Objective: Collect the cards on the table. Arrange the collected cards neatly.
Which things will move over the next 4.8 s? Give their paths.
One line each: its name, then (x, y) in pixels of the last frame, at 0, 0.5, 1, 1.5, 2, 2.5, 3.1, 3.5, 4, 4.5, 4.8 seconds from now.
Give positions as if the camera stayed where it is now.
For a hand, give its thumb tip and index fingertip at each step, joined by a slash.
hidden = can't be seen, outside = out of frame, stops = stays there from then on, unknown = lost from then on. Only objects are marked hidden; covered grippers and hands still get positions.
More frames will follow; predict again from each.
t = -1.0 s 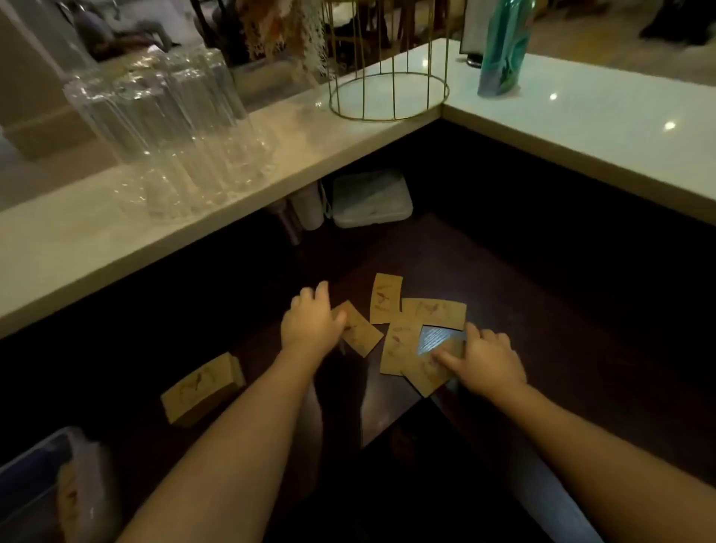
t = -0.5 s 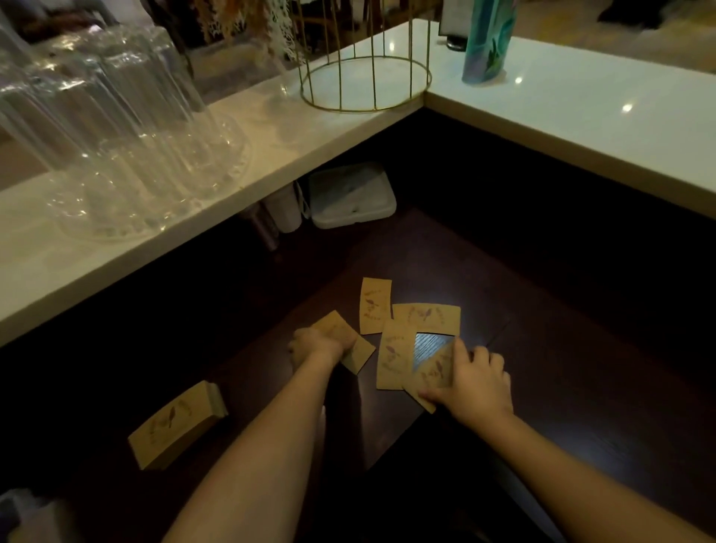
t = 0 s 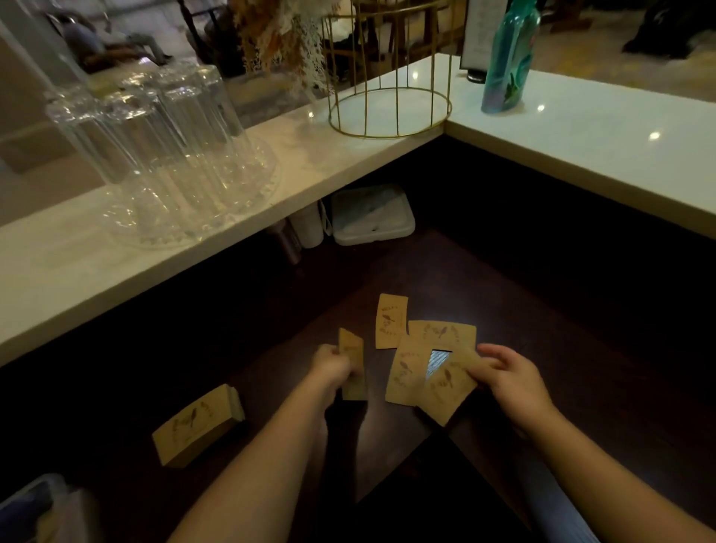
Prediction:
brown paper card: (450, 386) (374, 405) (312, 418) (344, 413) hidden hidden hidden hidden hidden hidden hidden
brown paper card: (407, 371) (406, 372) (405, 373) (374, 399) (338, 414) (345, 407) hidden hidden hidden hidden hidden
brown paper card: (442, 335) (442, 335) (442, 335) (442, 335) (440, 340) (390, 376) (314, 455) (265, 477) hidden hidden hidden
brown paper card: (390, 321) (390, 321) (390, 321) (390, 321) (390, 321) (390, 321) (386, 322) (377, 333) (293, 471) (194, 442) (179, 421)
left hand: (358, 368)/(346, 353) (377, 402)/(387, 390) (315, 411)/(317, 395) (340, 373)/(375, 383) (335, 406)/(345, 401) (320, 366)/(363, 378) (326, 458)/(324, 423) (242, 441)/(279, 438) (306, 472)/(301, 435) (177, 457)/(159, 451) (157, 429)/(137, 425)
right hand: (467, 368)/(473, 350) (371, 373)/(372, 352) (395, 383)/(425, 339) (374, 376)/(373, 354) (456, 353)/(476, 332) (410, 338)/(400, 331) (381, 328)/(396, 293) (388, 317)/(390, 303) (286, 443)/(276, 417) (218, 433)/(230, 405) (201, 406)/(215, 389)

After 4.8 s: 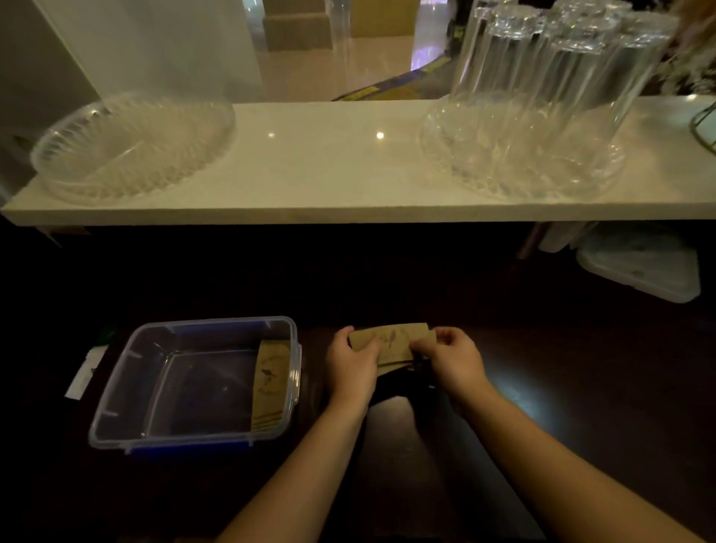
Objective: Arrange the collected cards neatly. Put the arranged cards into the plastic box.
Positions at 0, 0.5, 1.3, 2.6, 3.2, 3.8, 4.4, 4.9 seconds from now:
thick stack of brown cards: (393, 354) (393, 356) (404, 385) (412, 395) (395, 395) (259, 415) (208, 368) (219, 374)
left hand: (374, 339)/(355, 322) (383, 354)/(357, 333) (392, 406)/(383, 358) (395, 427)/(367, 361) (373, 433)/(367, 370) (234, 475)/(246, 415) (194, 373)/(214, 371) (216, 376)/(218, 371)
right hand: (412, 344)/(423, 335) (399, 361)/(419, 334) (418, 420)/(423, 353) (428, 424)/(442, 361) (415, 426)/(415, 357) (284, 403)/(286, 330) (224, 355)/(252, 303) (301, 378)/(304, 365)

